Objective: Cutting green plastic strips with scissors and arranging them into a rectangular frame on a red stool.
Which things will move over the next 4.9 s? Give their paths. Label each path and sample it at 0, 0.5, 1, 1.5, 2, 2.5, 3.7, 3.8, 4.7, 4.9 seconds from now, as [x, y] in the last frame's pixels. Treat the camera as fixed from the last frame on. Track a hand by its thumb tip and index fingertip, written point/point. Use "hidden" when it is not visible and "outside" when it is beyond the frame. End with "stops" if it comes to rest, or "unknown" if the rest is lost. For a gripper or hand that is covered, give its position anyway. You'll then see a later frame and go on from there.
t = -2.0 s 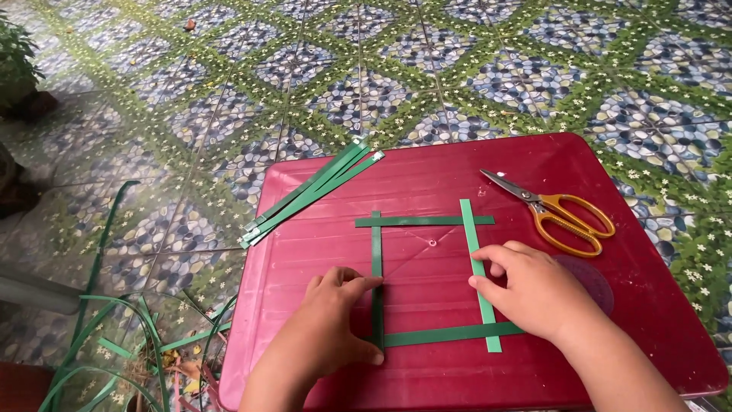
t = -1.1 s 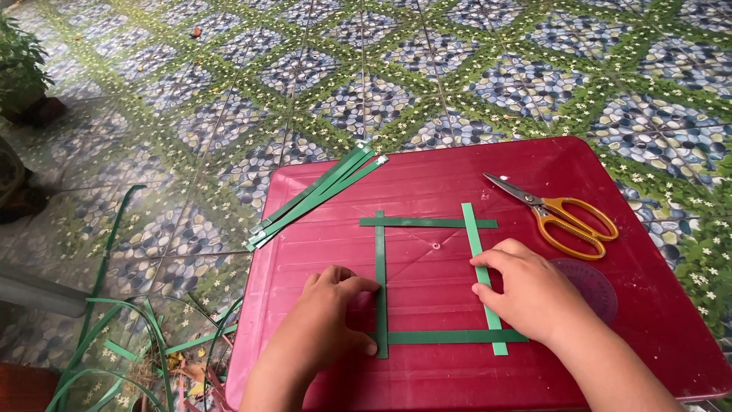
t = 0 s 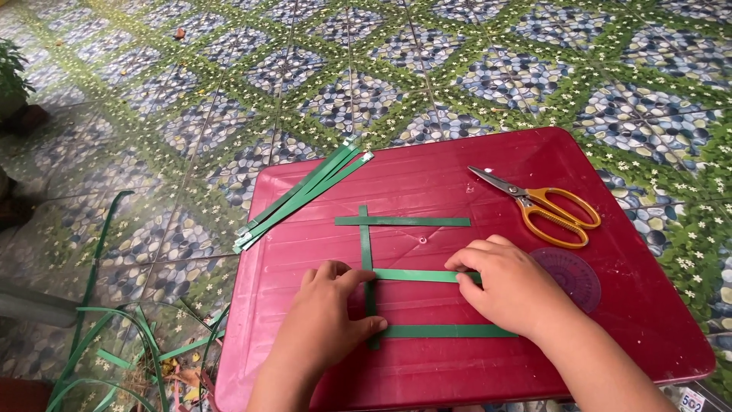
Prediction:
green plastic strip: [368, 276] [362, 276] [357, 235] stops
green plastic strip: [403, 221] [403, 221] [403, 221] [450, 222] [433, 257] [382, 306] [379, 284] [376, 270] [346, 276] [349, 276]
light green plastic strip: [432, 276] [428, 275] [437, 277] [435, 274] [454, 282] [459, 277] [396, 286] [397, 315] [381, 325] [378, 329]
left hand: [383, 326]/[373, 276] [380, 326]/[368, 278] [388, 267]/[380, 246] [421, 228]/[424, 215] [416, 228]/[414, 225] [390, 268]/[398, 263] [381, 264]/[402, 269] [382, 269]/[395, 286] [341, 256]/[367, 257] [365, 261]/[367, 254]
right hand: [462, 276]/[450, 271] [459, 281]/[450, 274] [466, 279]/[452, 275] [475, 280]/[459, 276] [470, 278]/[460, 270] [466, 289]/[458, 271] [408, 319]/[399, 311] [408, 322]/[409, 329] [378, 361]/[408, 382] [376, 356]/[406, 369]

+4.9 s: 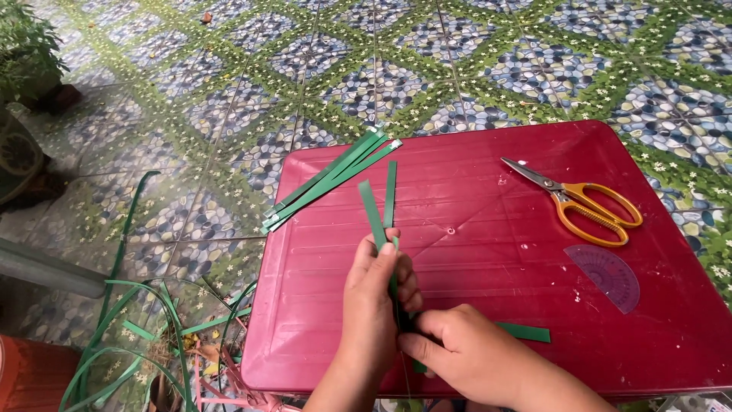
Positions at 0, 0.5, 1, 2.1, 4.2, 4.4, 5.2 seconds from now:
green plastic strip: [389, 215] [389, 215] [387, 227] [409, 201] [428, 251] [412, 257] hidden
green plastic strip: [385, 257] [393, 258] [385, 235] [392, 250] hidden hidden hidden
light green plastic strip: [404, 315] [411, 304] [386, 233] [395, 256] hidden hidden hidden
green plastic strip: [503, 330] [503, 330] [453, 325] [491, 250] [431, 252] [414, 258] [412, 258]
left hand: [394, 246]/[396, 240] [400, 244]/[406, 244] [395, 266]/[376, 256] [420, 271]/[419, 274] [439, 275]/[445, 270] [430, 273]/[440, 252] [430, 270]/[432, 220]
right hand: [400, 342]/[430, 357] [403, 333]/[434, 357] [467, 328]/[449, 316] [470, 273]/[445, 250] unknown

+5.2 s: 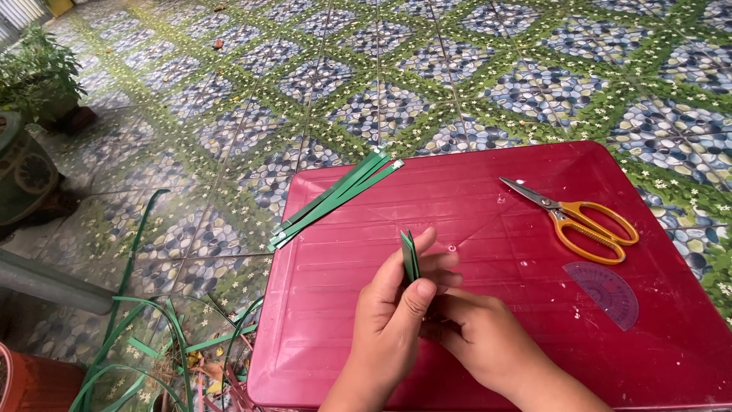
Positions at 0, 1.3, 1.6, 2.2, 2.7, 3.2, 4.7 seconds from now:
left hand: [429, 281]/[432, 235] [392, 261]/[401, 238] [391, 261]/[397, 256] [368, 262]/[379, 223] [412, 267]/[422, 234] [434, 276]/[432, 240] [437, 280]/[396, 210]
right hand: [425, 325]/[419, 319] [423, 321]/[418, 306] [424, 318]/[423, 306] [426, 319]/[419, 310] [436, 306]/[425, 302] [431, 320]/[419, 302] [417, 332]/[424, 332]

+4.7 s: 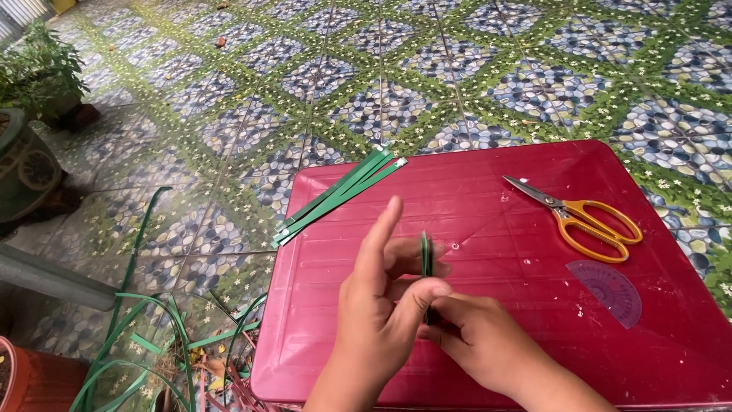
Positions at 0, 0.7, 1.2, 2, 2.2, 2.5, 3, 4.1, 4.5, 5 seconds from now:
green plastic strip: [427, 270] [433, 269] [485, 266] [484, 266] [484, 265] [484, 265] [487, 263] [415, 282] [424, 273] [436, 268]
left hand: [441, 277]/[400, 207] [409, 258]/[412, 254] [418, 265]/[422, 286] [426, 271]/[428, 280] [425, 272]/[429, 278] [428, 272]/[427, 283] [426, 272]/[428, 280] [375, 254]/[390, 235] [401, 271]/[421, 243] [434, 285]/[443, 247]
right hand: [419, 329]/[427, 329] [443, 318]/[469, 328] [496, 302]/[507, 291] [498, 292]/[506, 278] [497, 293]/[506, 281] [493, 292]/[506, 278] [499, 290]/[505, 275] [430, 327]/[431, 327] [439, 311]/[427, 306] [429, 317]/[415, 290]

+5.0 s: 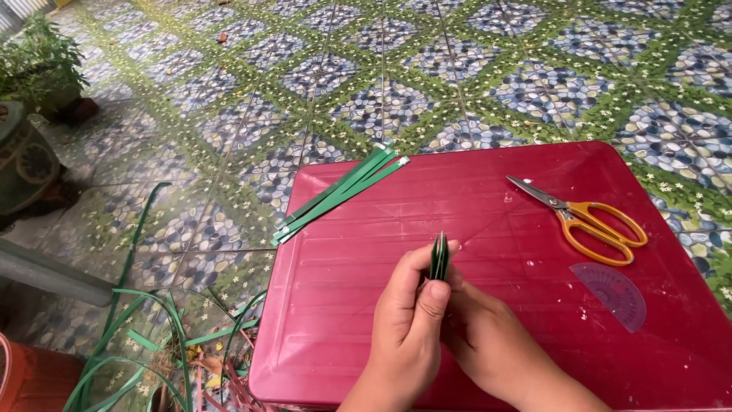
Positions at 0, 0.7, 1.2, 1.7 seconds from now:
green plastic strip: [440, 265] [439, 266] [427, 266] [413, 266]
left hand: [439, 283]/[448, 245] [445, 284]/[458, 250] [433, 278]/[453, 273] [410, 264]/[435, 258]
right hand: [432, 315]/[417, 288] [430, 319]/[417, 292] [433, 320]/[418, 312] [437, 326]/[432, 325]

